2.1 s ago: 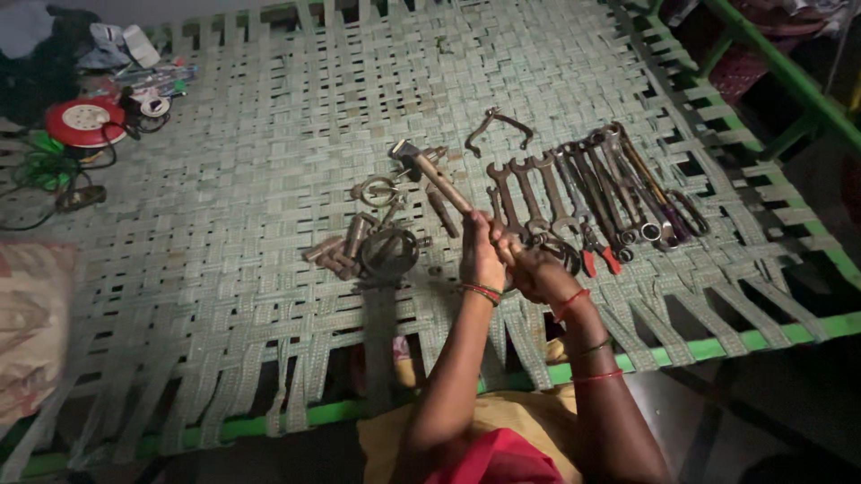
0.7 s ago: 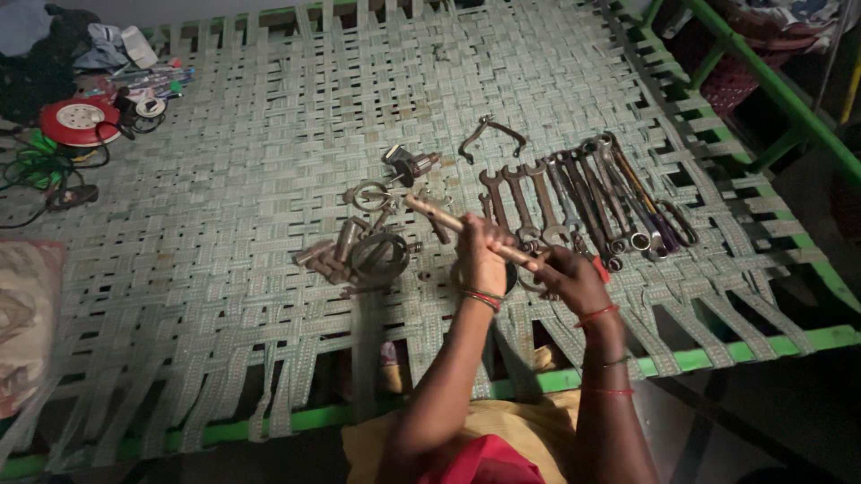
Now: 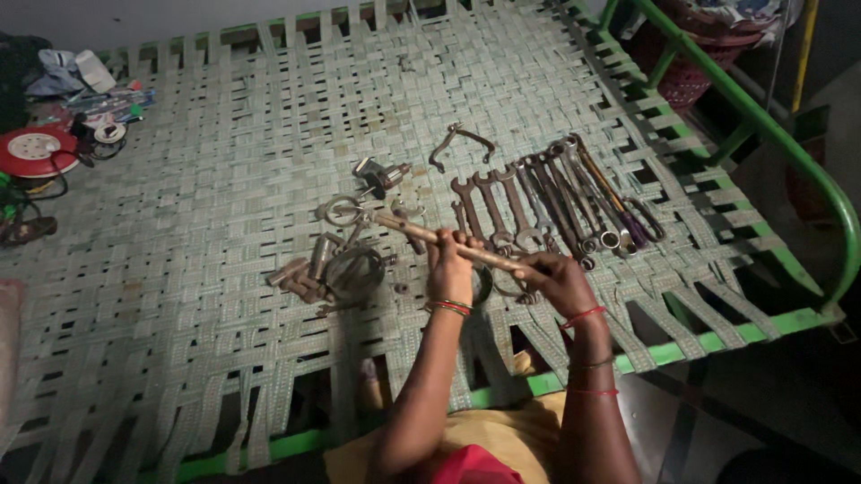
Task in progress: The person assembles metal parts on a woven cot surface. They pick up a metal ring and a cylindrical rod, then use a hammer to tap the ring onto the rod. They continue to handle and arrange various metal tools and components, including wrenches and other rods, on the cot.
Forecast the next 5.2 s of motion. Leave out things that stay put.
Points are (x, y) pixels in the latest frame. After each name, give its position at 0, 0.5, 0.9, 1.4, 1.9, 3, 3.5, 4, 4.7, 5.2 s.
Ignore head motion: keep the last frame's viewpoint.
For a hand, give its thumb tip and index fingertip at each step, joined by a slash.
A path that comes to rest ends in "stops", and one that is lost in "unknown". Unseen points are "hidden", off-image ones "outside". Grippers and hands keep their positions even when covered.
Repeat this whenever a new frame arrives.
long rusty metal pipe: (452, 245) (439, 227) (466, 243) (450, 234) (486, 249) (482, 246) (475, 242) (457, 246) (487, 218) (556, 195)
left hand: (447, 235)/(449, 236) (486, 241)/(479, 237) (461, 235)/(461, 235) (495, 243)/(491, 242) (457, 234)/(457, 232) (449, 230)/(422, 217) (477, 234)/(480, 235) (437, 235)/(433, 234) (511, 232)/(512, 228) (572, 235)/(575, 226)
right hand: (518, 274)/(517, 270) (513, 247)/(511, 265) (544, 241)/(537, 265) (534, 240)/(532, 242) (562, 240)/(556, 258) (571, 241)/(565, 249) (568, 244)/(570, 239) (525, 252)/(529, 263) (531, 262)/(542, 257) (578, 245)/(581, 236)

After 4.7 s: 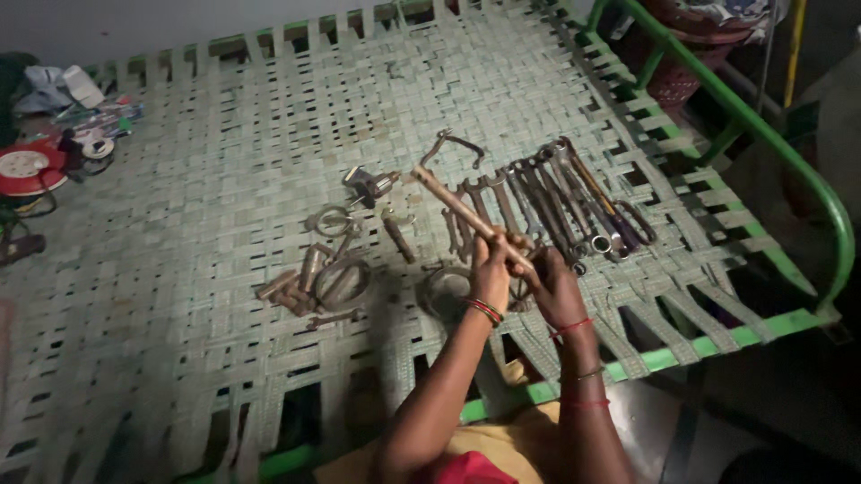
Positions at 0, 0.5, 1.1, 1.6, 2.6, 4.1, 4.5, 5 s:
long rusty metal pipe: (476, 225) (547, 196) (615, 170) (610, 172) (607, 178) (606, 192) stops
left hand: (501, 238)/(503, 234) (564, 240)/(567, 231) (542, 285)/(532, 252) (532, 291)/(532, 259) (530, 291)/(527, 262) (446, 277)/(435, 257) (419, 278)/(411, 261) (422, 270)/(417, 258)
right hand: (522, 268)/(533, 263) (568, 250)/(572, 241) (622, 211)/(631, 211) (624, 210)/(630, 199) (625, 224)/(634, 220) (464, 290)/(467, 289) (456, 302)/(453, 287) (454, 301)/(455, 291)

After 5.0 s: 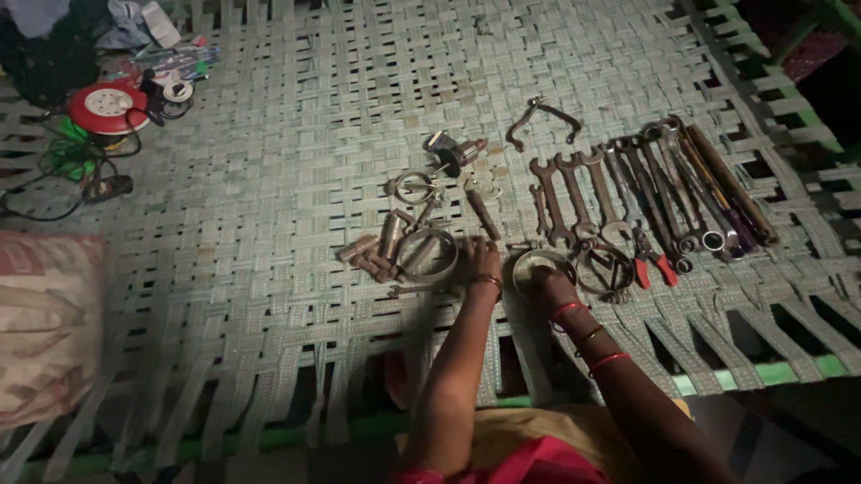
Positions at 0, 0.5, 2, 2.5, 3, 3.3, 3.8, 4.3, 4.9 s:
metal band clamp ring with bolt: (428, 255) (423, 252) (562, 272) (563, 277) (578, 289) (570, 293) (564, 292) (572, 292) (576, 263)
left hand: (493, 250)/(489, 237) (456, 246)/(446, 232) (559, 243)/(547, 254) (559, 242)/(549, 222) (554, 251)/(552, 240) (539, 241)/(531, 236) (552, 250)/(535, 252) (558, 265)/(553, 266) (560, 246)/(560, 256)
right hand: (526, 286)/(528, 275) (526, 283)/(530, 278) (580, 243)/(580, 236) (571, 250)/(564, 237) (572, 255)/(575, 248) (570, 252)/(569, 238) (581, 252)/(568, 233) (568, 278)/(566, 239) (594, 233)/(587, 228)

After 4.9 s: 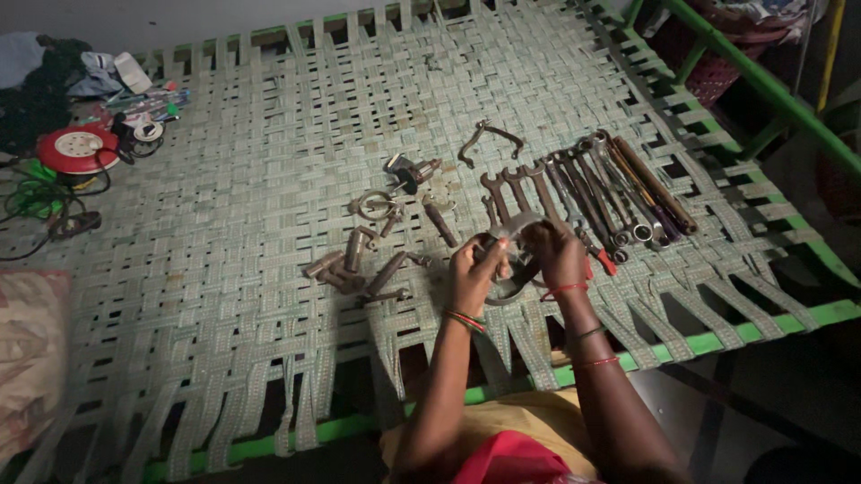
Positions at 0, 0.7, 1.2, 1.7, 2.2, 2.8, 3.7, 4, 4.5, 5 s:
metal band clamp ring with bolt: (513, 251) (530, 224) (524, 207) (486, 219) (496, 244) (496, 270) stops
left hand: (503, 241)/(505, 251) (515, 256)/(524, 254) (495, 224)/(515, 247) (496, 201)/(506, 206) (518, 242)/(505, 220) (510, 257)/(490, 242) (509, 261)/(493, 245) (507, 256)/(495, 239) (501, 243)/(493, 236) (503, 254)/(494, 243)
right hand: (539, 231)/(533, 228) (542, 220)/(540, 223) (529, 230)/(523, 246) (524, 238)/(527, 255) (543, 243)/(540, 257) (521, 269)/(516, 252) (517, 268)/(510, 254) (519, 266)/(513, 249) (512, 261)/(506, 239) (513, 264)/(506, 248)

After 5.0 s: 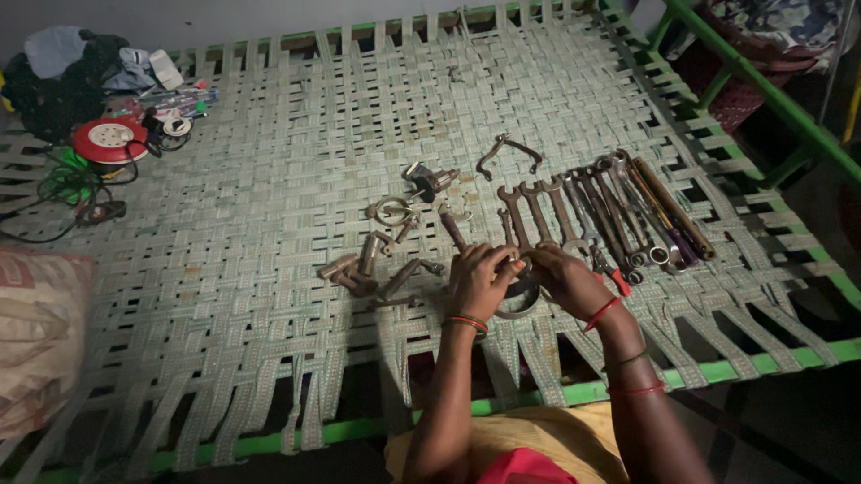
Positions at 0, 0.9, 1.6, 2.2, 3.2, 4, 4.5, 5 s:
metal band clamp ring with bolt: (514, 280) (516, 283) (517, 281) (518, 282) (527, 282) (521, 290) (522, 265) (527, 262)
left hand: (524, 264)/(514, 252) (527, 254)/(519, 247) (526, 252)/(517, 246) (526, 247)/(519, 245) (539, 277)/(523, 235) (533, 263)/(523, 254) (545, 242)/(524, 243) (544, 220)/(529, 230)
right hand: (532, 274)/(525, 258) (536, 272)/(532, 249) (539, 260)/(540, 247) (539, 257)/(540, 249) (544, 271)/(538, 256) (541, 274)/(539, 260) (547, 267)/(540, 246) (544, 254)/(544, 242)

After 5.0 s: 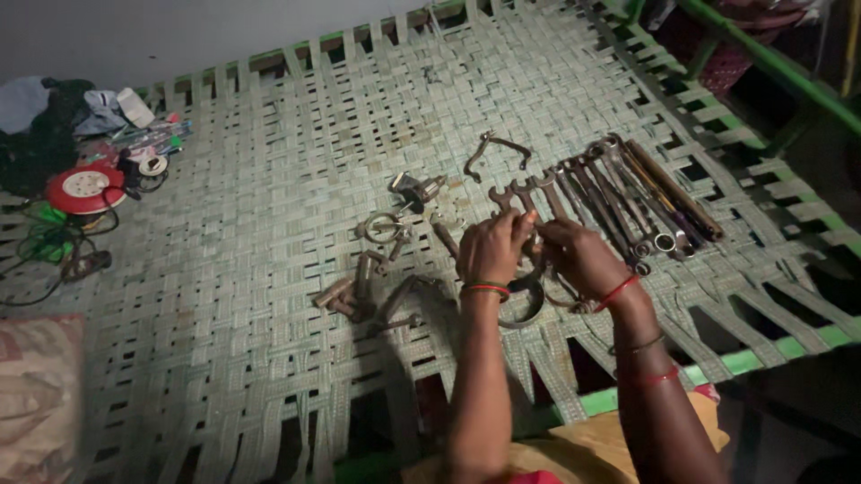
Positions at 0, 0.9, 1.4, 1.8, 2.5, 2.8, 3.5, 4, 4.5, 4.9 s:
metal band clamp ring with bolt: (522, 259) (521, 278) (520, 269) (524, 259) (530, 257) (529, 251) (530, 256) (531, 275) (522, 286) (522, 296)
left hand: (534, 215)/(520, 225) (512, 223)/(506, 240) (509, 221)/(509, 238) (514, 227)/(515, 232) (540, 244)/(525, 233) (538, 246)/(522, 229) (523, 243)/(523, 232) (515, 234)/(517, 229) (507, 232)/(506, 228) (509, 236)/(509, 238)
right hand: (538, 249)/(537, 236) (531, 258)/(529, 234) (531, 246)/(529, 231) (539, 229)/(537, 227) (555, 225)/(553, 231) (551, 232)/(542, 228) (548, 244)/(548, 231) (539, 253)/(542, 231) stops

